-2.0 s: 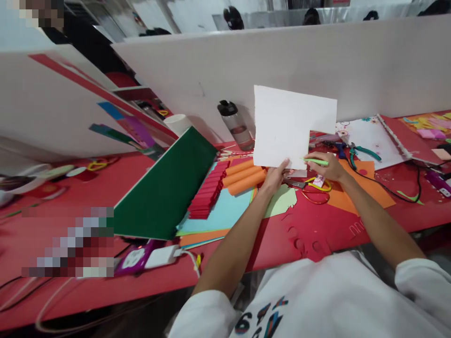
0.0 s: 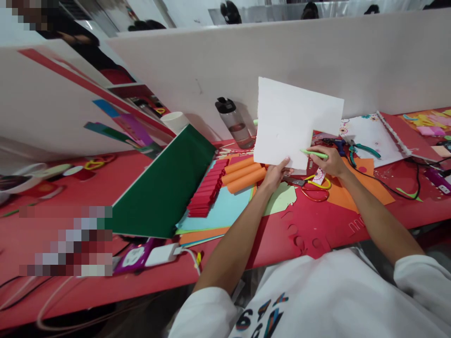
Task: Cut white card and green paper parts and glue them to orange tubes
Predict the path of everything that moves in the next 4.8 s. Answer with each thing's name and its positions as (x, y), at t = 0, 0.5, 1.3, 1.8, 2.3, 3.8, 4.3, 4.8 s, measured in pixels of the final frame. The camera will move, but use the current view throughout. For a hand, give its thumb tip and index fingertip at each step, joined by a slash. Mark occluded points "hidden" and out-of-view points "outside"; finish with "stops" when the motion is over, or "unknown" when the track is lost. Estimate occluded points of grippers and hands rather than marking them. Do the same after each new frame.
light green pen: (316, 153) (315, 153) (320, 149) (316, 149) (317, 149) (320, 144) stops
right hand: (311, 156)/(305, 152) (311, 155)/(305, 152) (314, 151)/(312, 149) (314, 152)/(309, 148) (314, 151)/(309, 148) (319, 147)/(315, 143) stops

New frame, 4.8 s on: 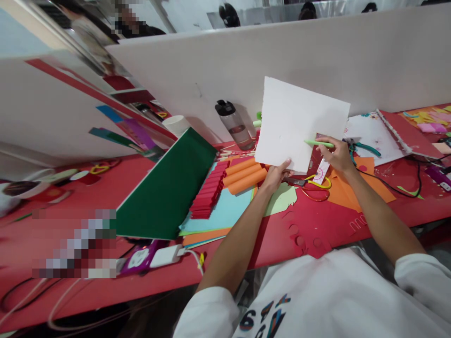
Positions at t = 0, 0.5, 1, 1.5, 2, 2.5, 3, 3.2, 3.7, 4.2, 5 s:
white L-shaped card: (296, 123) (297, 122) (297, 123) (298, 123) (298, 123) (298, 123) (299, 123) (300, 124) (293, 124) (286, 116) (301, 138)
light green pen: (320, 143) (321, 139) (322, 139) (323, 139) (323, 139) (324, 140) (325, 137) (327, 138) (341, 130) stops
left hand: (292, 159)/(290, 159) (292, 159)/(290, 160) (293, 159)/(290, 161) (292, 160)/(291, 160) (292, 160)/(291, 161) (293, 160)/(291, 161) (293, 161)/(291, 161) (293, 161)/(291, 161) (280, 154)/(276, 154) (263, 145)/(259, 147) (264, 144)/(260, 147)
right hand: (319, 146)/(315, 141) (321, 142)/(317, 137) (321, 142)/(318, 138) (322, 141)/(319, 137) (323, 141)/(319, 138) (323, 141)/(319, 138) (324, 140)/(321, 136) (326, 139)/(323, 137) (339, 129)/(338, 127) (343, 127)/(340, 131) (331, 136)/(337, 131)

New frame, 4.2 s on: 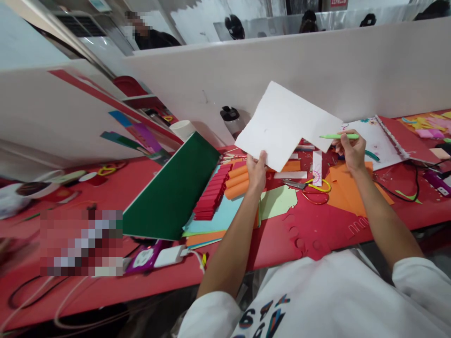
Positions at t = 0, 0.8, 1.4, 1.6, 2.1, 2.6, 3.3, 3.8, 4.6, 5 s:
white L-shaped card: (288, 122) (302, 142) (312, 140) (311, 141) (310, 143) (310, 143) (309, 142) (310, 139) (309, 139) (314, 135)
light green pen: (340, 136) (342, 137) (351, 134) (351, 134) (350, 138) (349, 138) (347, 139) (349, 138) (349, 137) (354, 136)
orange paper tube: (241, 189) (241, 189) (250, 188) (251, 188) (254, 187) (263, 171) (285, 161) (287, 159) (287, 159) (281, 167)
left hand: (265, 149)/(261, 151) (266, 149)/(262, 151) (250, 191)/(248, 186) (250, 192)/(249, 185) (254, 193)/(255, 185) (267, 177)/(266, 167) (287, 166)/(289, 154) (284, 166)/(288, 153) (284, 166)/(288, 153) (274, 174)/(279, 163)
right hand: (342, 133)/(339, 136) (330, 141)/(336, 136) (338, 139)/(348, 137) (337, 140)/(347, 136) (337, 140)/(346, 137) (335, 141)/(345, 138) (333, 140)/(343, 139) (335, 138)/(344, 137) (335, 139)/(344, 138) (341, 136)/(350, 136)

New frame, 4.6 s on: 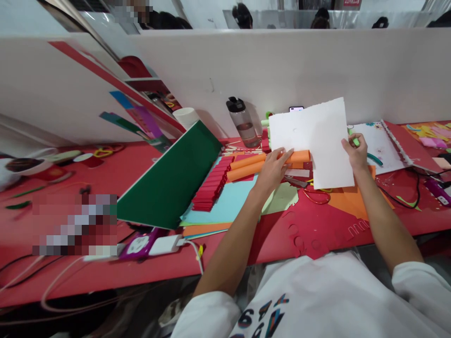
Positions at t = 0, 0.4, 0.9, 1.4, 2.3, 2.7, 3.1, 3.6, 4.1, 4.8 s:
white L-shaped card: (314, 138) (320, 135) (319, 126) (305, 139) stops
light green pen: (354, 140) (360, 139) (364, 140) (363, 138) (324, 155) (323, 157) (322, 160) (322, 159) (322, 159) (324, 155)
orange paper tube: (290, 157) (284, 164) (274, 172) (271, 174) stops
left hand: (288, 164)/(293, 151) (276, 170)/(282, 160) (280, 146)/(281, 149) (293, 156)/(292, 154) stops
right hand: (340, 140)/(350, 140) (346, 138)/(356, 139) (351, 135)/(359, 138) (357, 134)/(353, 129) (319, 156)/(322, 157) (318, 157)/(322, 159) (318, 160)/(322, 161) (319, 159)/(322, 160) (319, 160)/(322, 161) (319, 155)/(322, 157)

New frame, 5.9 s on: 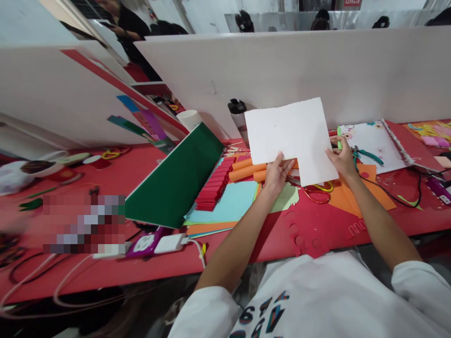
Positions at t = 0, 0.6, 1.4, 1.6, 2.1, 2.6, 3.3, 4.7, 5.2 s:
white L-shaped card: (293, 136) (302, 139) (267, 114) (265, 114) (264, 113) (262, 115) (266, 118) (292, 128) (290, 127)
light green pen: (340, 139) (349, 137) (329, 151) (329, 151) (336, 148) (312, 155) (306, 156) (321, 147) (323, 154)
white paper strip with pink marks: hidden hidden (318, 166) (318, 164) (326, 159) (320, 159) stops
left hand: (282, 151)/(281, 149) (272, 150)/(274, 148) (260, 144)/(257, 138) (260, 143)/(258, 139) (259, 144)/(256, 138) (259, 143)/(259, 143) (271, 146)/(269, 145) (301, 161)/(297, 155) (299, 161)/(295, 155)
right hand: (325, 149)/(329, 139) (339, 144)/(343, 136) (319, 164)/(322, 154) (321, 162)/(325, 154) (330, 157)/(329, 152) (312, 172)/(309, 166) (310, 172)/(308, 171) (316, 155)/(312, 155) (329, 143)/(321, 154)

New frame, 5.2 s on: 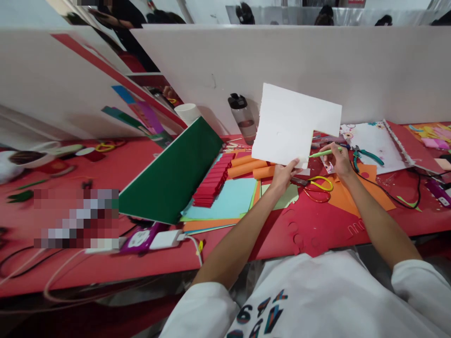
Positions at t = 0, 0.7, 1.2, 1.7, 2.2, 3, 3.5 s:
white L-shaped card: (292, 125) (296, 124) (306, 123) (279, 109) (275, 110) (265, 123) (258, 109)
light green pen: (324, 153) (319, 161) (316, 165) hidden hidden hidden hidden
left hand: (299, 159)/(295, 153) (302, 161)/(296, 152) (307, 163)/(303, 162) (288, 150)/(287, 154) (287, 151)/(283, 154) (280, 149)/(280, 154) (282, 148)/(280, 151)
right hand: (331, 142)/(322, 153) (314, 163)/(317, 161) (307, 170)/(312, 168) (315, 155)/(312, 154) (316, 156)/(311, 145) (313, 189)/(309, 185) (312, 185)/(310, 180)

